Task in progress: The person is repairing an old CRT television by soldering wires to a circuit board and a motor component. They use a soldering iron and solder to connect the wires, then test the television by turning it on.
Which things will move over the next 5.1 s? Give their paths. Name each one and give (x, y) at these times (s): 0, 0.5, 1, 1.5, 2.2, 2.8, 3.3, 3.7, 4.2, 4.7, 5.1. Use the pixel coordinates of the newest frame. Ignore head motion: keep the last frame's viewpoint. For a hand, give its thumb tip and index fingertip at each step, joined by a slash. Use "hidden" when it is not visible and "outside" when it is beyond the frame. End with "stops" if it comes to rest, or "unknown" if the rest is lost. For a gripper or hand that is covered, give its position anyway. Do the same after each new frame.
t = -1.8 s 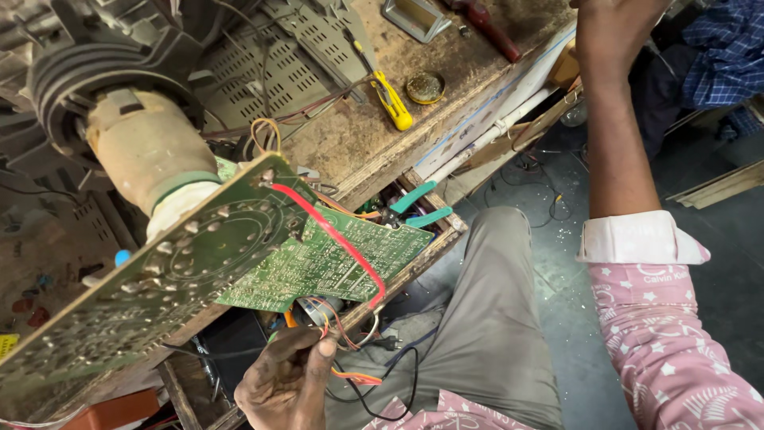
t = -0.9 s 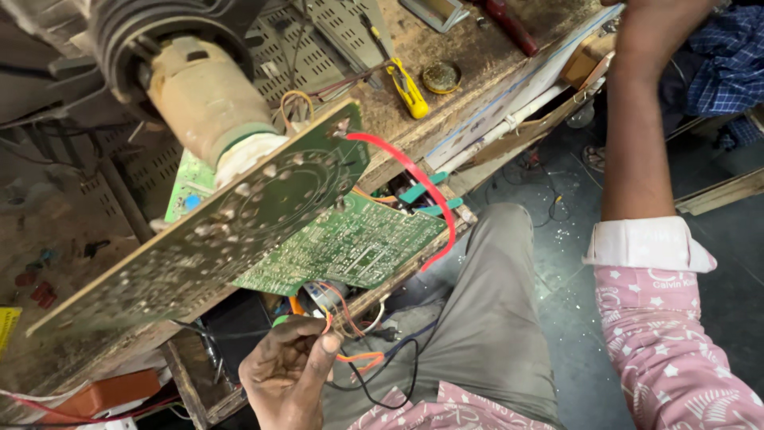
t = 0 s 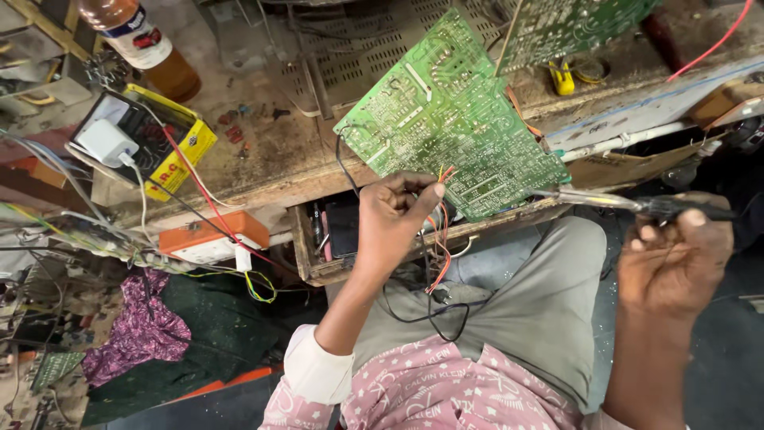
black-handled soldering iron: (639, 205) (641, 205) (626, 198) (604, 185) (564, 158) (545, 161) (542, 161) (541, 160) (569, 162) (576, 165) (575, 166)
orange, red and yellow wire bundle: (444, 233) (455, 220) (445, 210) (434, 204) (437, 202) (438, 205) (439, 204) (439, 205) (439, 204) (443, 206) (440, 192)
left hand: (441, 189)/(436, 181) (455, 172)/(450, 159) (447, 162)/(449, 169) (444, 150)/(439, 144) (446, 135)/(438, 130) (438, 133)/(435, 129) (437, 131)/(433, 130) (436, 131)/(434, 128) (440, 133)/(435, 129) (446, 140)/(441, 133) (443, 144)/(443, 126)
right hand: (693, 219)/(688, 230) (694, 220)/(694, 223) (676, 212)/(682, 214) (652, 201)/(669, 199) (589, 182)/(621, 172) (566, 185)/(597, 171) (561, 183)/(588, 170) (561, 181)/(589, 168) (587, 191)/(634, 178) (593, 195)/(641, 181) (594, 195)/(634, 179)

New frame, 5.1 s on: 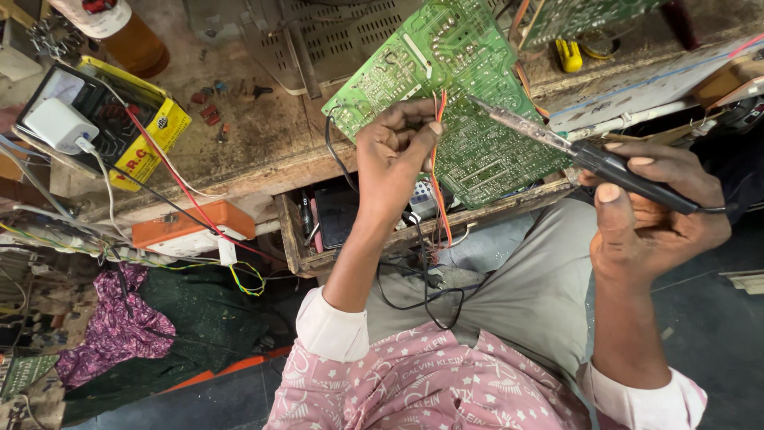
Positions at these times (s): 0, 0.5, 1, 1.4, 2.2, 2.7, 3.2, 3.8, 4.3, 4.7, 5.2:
black-handled soldering iron: (581, 152) (581, 152) (572, 145) (572, 142) (563, 145) (592, 146) (599, 155) (587, 151) (578, 148) (573, 149) (578, 159)
orange, red and yellow wire bundle: (433, 179) (435, 195) (439, 201) (439, 197) stops
left hand: (437, 127)/(437, 107) (446, 118)/(440, 109) (450, 111)/(442, 105) (449, 111)/(443, 105) (449, 108)/(444, 104) (449, 111)/(444, 104) (455, 116)/(455, 108) stops
right hand: (602, 184)/(645, 166) (598, 181)/(637, 166) (594, 173)/(631, 158) (596, 173)/(634, 156) (585, 169)/(615, 157) (612, 179)/(667, 165) (618, 186)/(665, 174) (608, 184)/(648, 167) (600, 178)/(643, 161) (592, 178)/(623, 161) (596, 191)/(627, 179)

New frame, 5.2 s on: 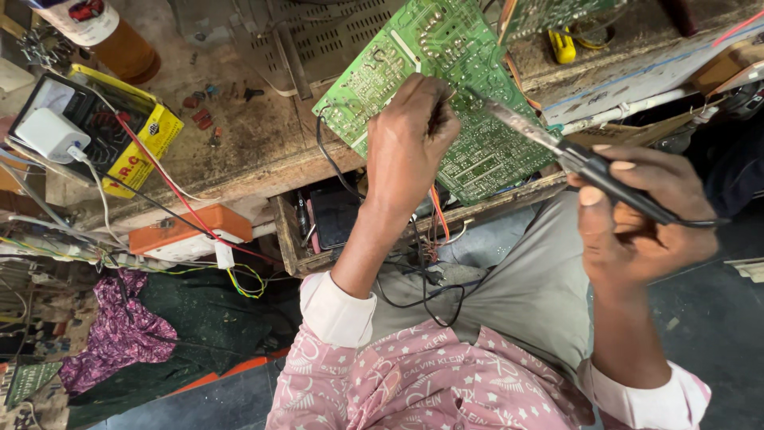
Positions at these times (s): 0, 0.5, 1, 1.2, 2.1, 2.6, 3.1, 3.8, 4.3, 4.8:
black-handled soldering iron: (568, 152) (587, 153) (596, 153) (596, 149) (580, 146) (568, 146) (571, 149) (586, 146) (624, 168) (668, 184)
orange, red and yellow wire bundle: (434, 193) (435, 192) (442, 206) (447, 209) (455, 202) (453, 203) (453, 203) (453, 203) (456, 205) (437, 193)
left hand: (447, 114)/(443, 97) (444, 108)/(441, 95) (449, 109)/(444, 104) (456, 108)/(450, 103) (459, 113)/(451, 104) (459, 114)/(450, 104) (458, 114)/(453, 108) (460, 113)/(453, 107) (458, 119)/(449, 101) (440, 224)/(430, 183)
right hand: (587, 184)/(619, 170) (614, 185)/(649, 168) (621, 186)/(656, 166) (621, 180)/(656, 162) (602, 173)/(636, 157) (589, 173)/(619, 158) (593, 178)/(622, 162) (611, 178)/(645, 161) (646, 198)/(706, 187) (696, 230)/(731, 222)

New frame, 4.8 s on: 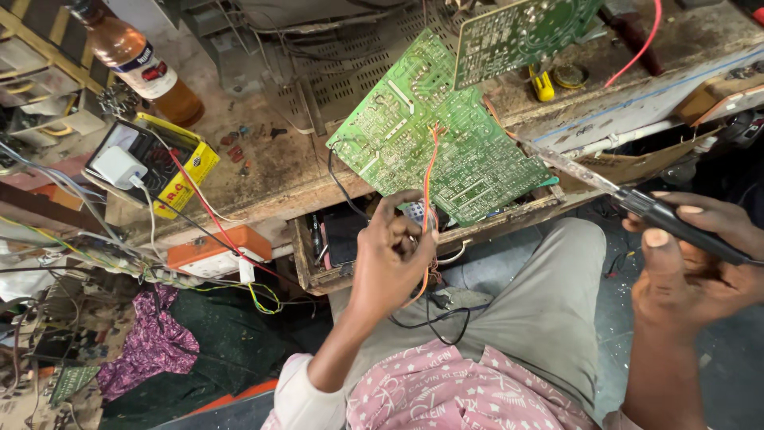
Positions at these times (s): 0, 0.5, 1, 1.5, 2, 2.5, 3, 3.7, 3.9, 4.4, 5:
black-handled soldering iron: (627, 197) (682, 203) (740, 212) (741, 235) (596, 159) (666, 57) (709, 70) (649, 172) (644, 174) (636, 184) (621, 192)
orange, red and yellow wire bundle: (426, 209) (360, 169) (380, 101) (453, 211) (462, 222) (452, 218) (460, 203) stops
small round flux tin: (569, 75) (569, 75) (569, 75) (569, 75) (569, 75) (569, 75) (595, 111) (533, 219) (532, 220) (530, 226) (527, 228)
left hand: (429, 236)/(420, 200) (383, 178)/(387, 154) (384, 97)/(399, 76) (465, 259)/(467, 245) (485, 273)/(482, 263) (481, 259)/(483, 249) (494, 235)/(491, 232) (494, 224)/(492, 226) (493, 224)/(491, 226) (490, 229)/(490, 229) (488, 230)/(489, 233)
right hand: (653, 236)/(685, 228) (723, 251)/(760, 239) (753, 256)/outside (681, 319)/(732, 309) (516, 240)/(570, 210) (578, 105)/(631, 73) (581, 134)/(660, 98) (518, 244)/(601, 229) (516, 242)/(597, 229) (517, 250)/(590, 246) (514, 253)/(577, 256)

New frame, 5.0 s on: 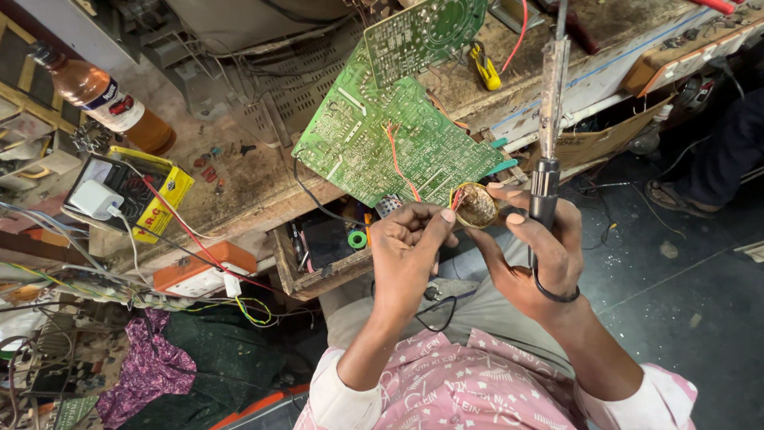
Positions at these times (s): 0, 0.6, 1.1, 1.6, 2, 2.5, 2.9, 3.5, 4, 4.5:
black-handled soldering iron: (548, 161) (550, 166) (549, 169) (691, 4) outside outside outside outside outside outside
orange, red and yellow wire bundle: (417, 195) (417, 195) (417, 195) (319, 126) (340, 27) (341, 9) (343, 6) (346, 1) outside outside
small round flux tin: (474, 205) (477, 204) (476, 207) (568, 83) (546, 41) (535, 41) (526, 41) stops
left hand: (446, 213)/(449, 216) (451, 221)/(454, 222) (447, 220)/(450, 222) (291, 90)/(302, 95) outside outside outside outside outside outside
right hand: (471, 231)/(514, 223) (474, 230)/(515, 222) (476, 231)/(519, 223) (554, 113)/(630, 69) (540, 44)/outside (525, 55)/(559, 13) (578, 28)/outside (646, 2)/outside outside outside

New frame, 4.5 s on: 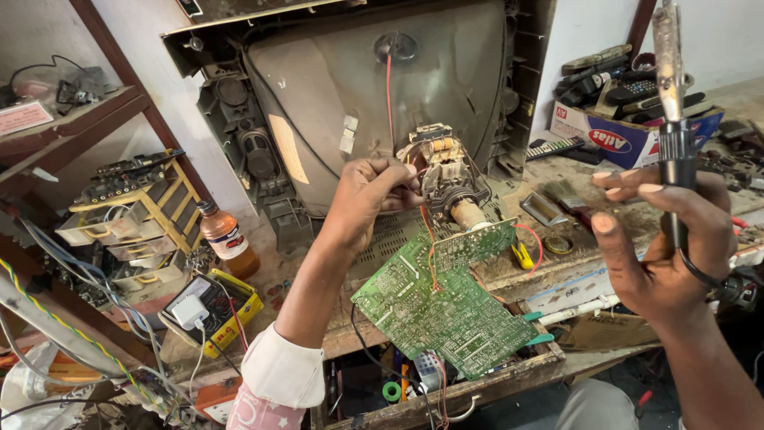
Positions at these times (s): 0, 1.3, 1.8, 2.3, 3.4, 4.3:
black-handled soldering iron: (676, 129) (567, 177) (555, 184) (545, 179) (593, 137) (580, 136)
left hand: (409, 167)/(413, 177) (420, 150)/(422, 162) (420, 153)/(420, 160) (421, 155)/(424, 160) (415, 151)/(422, 162) (423, 154)/(426, 160)
right hand: (599, 219)/(648, 197) (608, 214)/(605, 174) (597, 215)/(592, 184) (580, 199)/(581, 172) (642, 138)/(641, 158) (631, 143)/(634, 139)

